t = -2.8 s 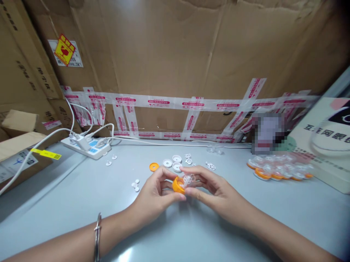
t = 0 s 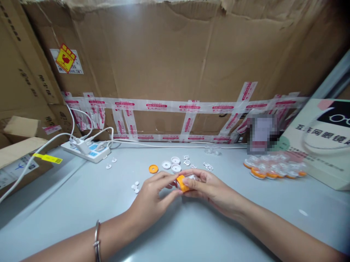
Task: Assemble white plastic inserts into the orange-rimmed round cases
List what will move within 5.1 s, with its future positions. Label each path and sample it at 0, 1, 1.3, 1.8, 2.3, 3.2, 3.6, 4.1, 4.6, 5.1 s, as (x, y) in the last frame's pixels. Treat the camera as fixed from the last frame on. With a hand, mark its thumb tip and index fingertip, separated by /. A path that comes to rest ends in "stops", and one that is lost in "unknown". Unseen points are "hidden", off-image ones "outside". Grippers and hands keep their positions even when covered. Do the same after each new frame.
orange round case cap: (182, 183) (179, 188) (177, 189) (178, 189) (178, 187) (177, 191) (178, 199) (178, 199) (178, 200) (176, 196)
clear plastic case cup: (190, 180) (189, 183) (188, 184) (190, 186) (190, 185) (190, 192) (191, 196) (190, 196) (189, 197) (187, 193)
white perforated basket insert: (190, 179) (189, 182) (188, 184) (190, 186) (188, 185) (189, 192) (190, 196) (189, 196) (189, 196) (186, 193)
left hand: (180, 192)/(186, 179) (182, 197)/(184, 185) (183, 197)/(182, 190) (185, 197)/(182, 189) (185, 198)/(182, 186) (189, 207)/(185, 195) (191, 212)/(183, 202) (191, 215)/(182, 203) (189, 212)/(181, 204) (188, 209)/(179, 200)
right hand: (183, 180)/(179, 175) (178, 181)/(183, 185) (179, 182)/(185, 187) (186, 190)/(182, 186) (185, 193)/(184, 185) (177, 190)/(186, 192) (179, 193)/(186, 199) (183, 196)/(186, 200) (180, 195)/(184, 196) (181, 196)/(182, 194)

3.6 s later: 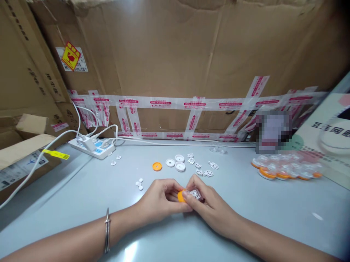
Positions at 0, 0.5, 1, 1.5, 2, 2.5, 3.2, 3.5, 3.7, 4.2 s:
orange round case cap: (182, 196) (182, 197) (181, 198) (180, 194) (180, 194) (181, 189) (180, 185) (178, 185) (179, 186) (178, 188)
clear plastic case cup: (195, 194) (194, 194) (193, 195) (191, 191) (193, 192) (203, 173) hidden hidden hidden hidden
white perforated basket insert: (194, 194) (193, 194) (192, 195) (190, 191) (191, 191) (192, 190) (193, 189) (193, 184) (188, 184) (182, 189)
left hand: (195, 210)/(186, 200) (195, 214)/(185, 201) (193, 210)/(185, 202) (192, 207)/(183, 198) (191, 207)/(183, 197) (188, 201)/(181, 188) (186, 196)/(182, 182) (185, 195)/(180, 181) (187, 195)/(182, 182) (184, 199)/(185, 185)
right hand: (183, 191)/(190, 197) (187, 194)/(189, 198) (184, 193)/(188, 194) (185, 194)/(186, 191) (186, 192)/(190, 191) (196, 173)/(198, 171) (195, 193)/(191, 193) (193, 187)/(188, 187) (190, 187)/(183, 186) (194, 192)/(178, 194)

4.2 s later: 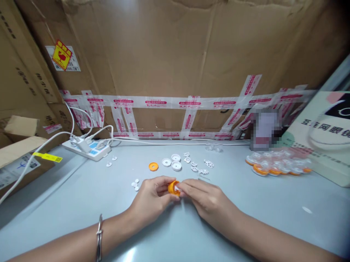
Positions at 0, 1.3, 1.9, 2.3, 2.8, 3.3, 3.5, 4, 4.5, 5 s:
orange round case cap: (173, 188) (173, 179) (171, 180) (174, 182) (174, 181) (176, 182) (175, 180) (176, 187) (207, 164) (229, 165)
clear plastic case cup: hidden (202, 190) (192, 182) (186, 184) (186, 183) (186, 183) (186, 180) (187, 187) (215, 162) hidden
white perforated basket insert: (177, 188) (180, 178) (179, 180) (184, 184) (184, 183) (185, 182) (185, 180) (185, 187) (214, 163) hidden
left hand: (180, 198)/(181, 185) (178, 184)/(177, 175) (177, 186)/(175, 179) (181, 190)/(181, 181) (177, 185)/(175, 181) (180, 191)/(181, 177) (180, 188)/(181, 176) (182, 196)/(181, 186) (179, 191)/(177, 171) (148, 154)/(150, 151)
right hand: (189, 191)/(173, 194) (190, 172)/(184, 161) (190, 189)/(183, 179) (186, 189)/(181, 186) (184, 190)/(179, 181) (182, 182)/(178, 178) (183, 185)/(182, 179) (183, 182)/(185, 189) (208, 166)/(206, 162) unknown

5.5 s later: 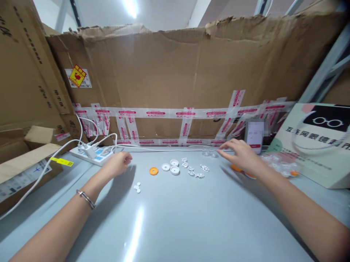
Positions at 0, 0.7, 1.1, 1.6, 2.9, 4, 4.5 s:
orange round disc: (154, 171) (154, 171) (154, 171) (165, 176) (175, 193) (173, 193) (172, 192)
left hand: (127, 162)/(130, 162) (123, 164)/(125, 167) (173, 190)/(174, 189) (166, 180)/(166, 176) (168, 188)/(171, 191) (111, 188)/(116, 185) (126, 179)/(129, 182)
right hand: (218, 151)/(220, 151) (210, 154)/(211, 158) (204, 159)/(204, 163) (202, 162)/(202, 165) (177, 200)/(169, 187) (174, 199)/(171, 197) (173, 200)/(169, 188)

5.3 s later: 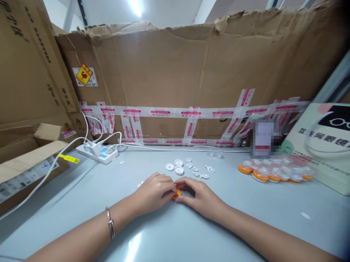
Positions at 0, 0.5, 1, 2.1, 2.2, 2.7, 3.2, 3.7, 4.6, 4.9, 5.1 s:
left hand: (175, 192)/(176, 196) (174, 200)/(180, 201) (173, 195)/(182, 199) (150, 175)/(153, 178) (146, 177)/(149, 180) (143, 179)/(144, 182) (158, 178)/(162, 180) (169, 194)/(172, 198) (144, 189)/(146, 190) (150, 191)/(150, 190) (151, 191)/(150, 190)
right hand: (176, 200)/(173, 189) (176, 196)/(170, 195) (177, 196)/(171, 192) (178, 197)/(178, 194) (178, 198)/(179, 191) (180, 195)/(176, 188) (180, 195)/(175, 189) stops

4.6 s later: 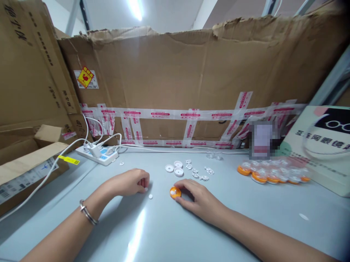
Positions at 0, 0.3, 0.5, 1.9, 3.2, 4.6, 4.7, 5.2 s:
left hand: (144, 191)/(146, 191) (150, 193)/(150, 191) (151, 192)/(150, 191) (152, 198)/(154, 194) (179, 199)/(177, 190) (177, 197)/(178, 191) (177, 195)/(177, 193) (172, 190)/(173, 191)
right hand: (178, 197)/(174, 191) (178, 197)/(174, 191) (178, 197)/(174, 191) (176, 199)/(172, 190) (180, 192)/(175, 192) (183, 196)/(177, 196) stops

